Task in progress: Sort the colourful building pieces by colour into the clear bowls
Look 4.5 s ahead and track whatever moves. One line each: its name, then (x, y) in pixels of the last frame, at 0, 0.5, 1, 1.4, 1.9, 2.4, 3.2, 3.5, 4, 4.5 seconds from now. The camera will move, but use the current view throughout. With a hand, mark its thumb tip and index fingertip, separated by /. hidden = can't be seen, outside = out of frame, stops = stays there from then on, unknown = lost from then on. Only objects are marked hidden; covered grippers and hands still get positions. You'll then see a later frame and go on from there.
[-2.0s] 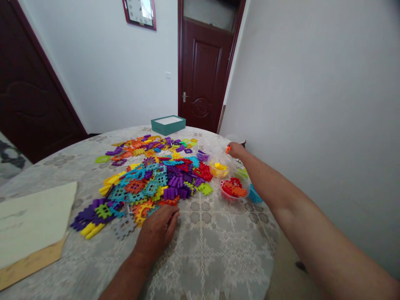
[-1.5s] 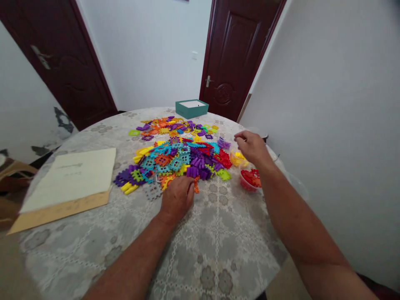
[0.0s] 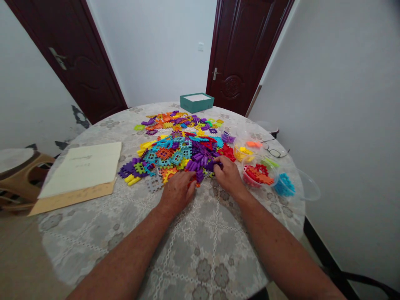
dark purple building piece: (213, 164) (202, 175) (206, 175) (203, 175) (202, 173) (200, 173) (235, 121) (233, 126) (228, 135) (228, 135)
left hand: (195, 182)/(196, 175) (197, 184)/(198, 175) (192, 180)/(195, 167) (194, 181)/(197, 173) (196, 180)/(197, 172) (196, 179)/(198, 171) (209, 201)/(209, 201) (208, 200)/(208, 200) (207, 199)/(207, 200) (203, 190)/(203, 191)
right hand: (216, 167)/(211, 165) (203, 179)/(200, 174) (207, 179)/(205, 176) (204, 178)/(202, 174) (200, 178)/(201, 172) (201, 179)/(198, 167) (235, 125)/(236, 118) (235, 128)/(234, 122) (232, 129)/(229, 127) (205, 161)/(204, 154)

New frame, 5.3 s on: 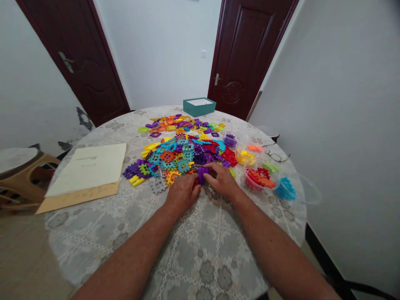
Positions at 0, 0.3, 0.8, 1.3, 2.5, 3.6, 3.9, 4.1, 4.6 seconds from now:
bright purple building piece: (203, 174) (200, 175) (202, 172) (200, 175) (238, 129) (237, 138) stops
stack of lime green building pieces: hidden hidden hidden hidden (212, 178) (212, 180) (215, 180) (214, 179) (204, 174)
left hand: (198, 186)/(199, 179) (196, 184)/(197, 179) (198, 178)/(199, 177) (196, 176)/(200, 174) (196, 188)/(203, 186) (199, 186)/(203, 182) (201, 190)/(204, 184) (202, 188)/(203, 183) (200, 177)/(197, 183)
right hand: (206, 175)/(203, 168) (203, 177)/(200, 171) (204, 175)/(205, 168) (201, 179)/(202, 172) (239, 132)/(241, 128) (216, 182)/(214, 175) (219, 182)/(211, 173) (219, 181)/(210, 172) (204, 181)/(199, 164)

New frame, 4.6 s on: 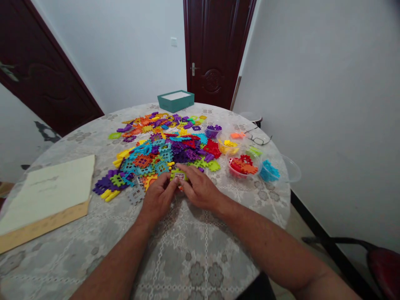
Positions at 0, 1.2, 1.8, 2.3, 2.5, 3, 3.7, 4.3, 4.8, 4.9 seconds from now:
stack of lime green building pieces: (179, 176) (162, 173) (177, 180) (164, 177) (165, 177) (164, 178) (171, 178) (165, 177) stops
left hand: (178, 179)/(177, 185) (165, 172)/(164, 177) (175, 178)/(179, 177) (165, 171)/(167, 169) (167, 172)/(168, 171) (169, 174)/(167, 175) (176, 180)/(176, 173) (170, 177)/(169, 171) stops
right hand: (183, 182)/(175, 165) (201, 176)/(204, 175) (191, 187)/(184, 175) (207, 168)/(201, 162) (205, 173)/(205, 168) (202, 174)/(199, 168) (193, 180)/(182, 170) (202, 171)/(197, 167) (201, 171)/(199, 171) (202, 170)/(200, 170)

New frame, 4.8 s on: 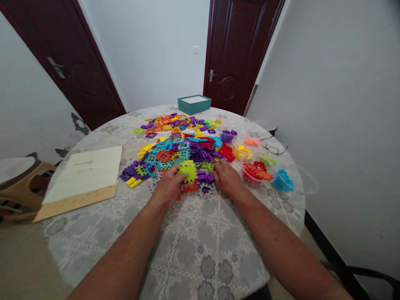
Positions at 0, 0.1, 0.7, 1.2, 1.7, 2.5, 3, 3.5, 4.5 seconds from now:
stack of lime green building pieces: (188, 172) (188, 171) (191, 172) (195, 172) (193, 172) (193, 171) (195, 171) (198, 170) (192, 177)
left hand: (190, 174)/(189, 168) (190, 174)/(189, 168) (192, 174)/(191, 167) (193, 173)/(193, 168) (194, 179)/(193, 169) (191, 181)/(193, 167) (196, 176)/(196, 169) (196, 175)/(198, 170) (202, 180)/(198, 169)
right hand: (215, 171)/(214, 171) (217, 170)/(215, 170) (209, 169)/(210, 169) (204, 171)/(206, 172) (201, 176)/(200, 175) (198, 180)/(201, 174) (199, 177)/(203, 171) (199, 178)/(201, 170) (200, 186)/(195, 177)

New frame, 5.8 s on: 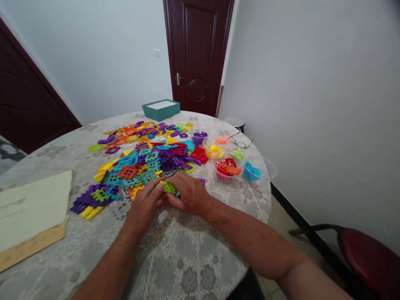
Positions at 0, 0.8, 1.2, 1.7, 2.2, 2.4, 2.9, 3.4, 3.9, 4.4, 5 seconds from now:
stack of lime green building pieces: (168, 187) (228, 148) (223, 145) (177, 182) (176, 187) (178, 186) (243, 135) (237, 151) stops
left hand: (164, 184)/(167, 179) (160, 182)/(165, 183) (161, 182)/(164, 184) (175, 193)/(175, 190) (174, 194)/(175, 196) (175, 194)/(176, 198) (151, 180)/(154, 185) (144, 179)/(148, 185) (138, 180)/(144, 185) (108, 181)/(112, 177) (153, 212)/(134, 196)
right hand: (168, 195)/(163, 184) (231, 146)/(233, 140) (225, 144)/(227, 140) (179, 180)/(180, 174) (179, 184)/(179, 179) (180, 184)/(181, 179) (242, 136)/(244, 129) (240, 145)/(238, 141) (216, 158)/(212, 155) (167, 207)/(160, 193) (178, 197)/(173, 192)

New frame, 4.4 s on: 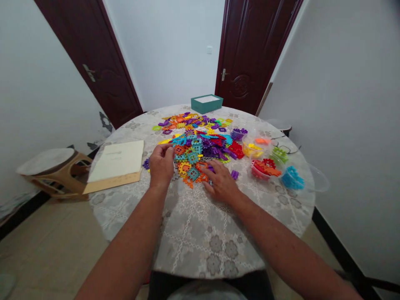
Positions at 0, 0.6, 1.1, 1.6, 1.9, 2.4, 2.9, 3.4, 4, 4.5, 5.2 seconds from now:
grey gear piece: hidden hidden (217, 164) (221, 162) (221, 161) (210, 165) (211, 178) stops
orange square grid piece: hidden hidden hidden hidden hidden hidden hidden (212, 168) (188, 153) stops
teal square grid piece: (194, 174) (194, 174) (206, 168) hidden hidden hidden (217, 168) (214, 169) (211, 169) (200, 180) (201, 182)
left hand: (171, 149)/(172, 147) (191, 184)/(180, 167) (205, 178)/(193, 161) (207, 169)/(206, 159) (204, 166)/(206, 164) (208, 165)/(206, 160) (208, 177)/(211, 173) (207, 161)/(210, 167) (190, 156)/(186, 154) stops
right hand: (204, 182)/(200, 170) (213, 179)/(209, 173) (221, 169)/(216, 165) (227, 165)/(223, 161) (230, 163)/(226, 158) (220, 167)/(218, 161) (231, 160)/(235, 149) (220, 169)/(217, 167) (216, 173)/(213, 168) (208, 183)/(204, 184) (212, 173)/(208, 167)

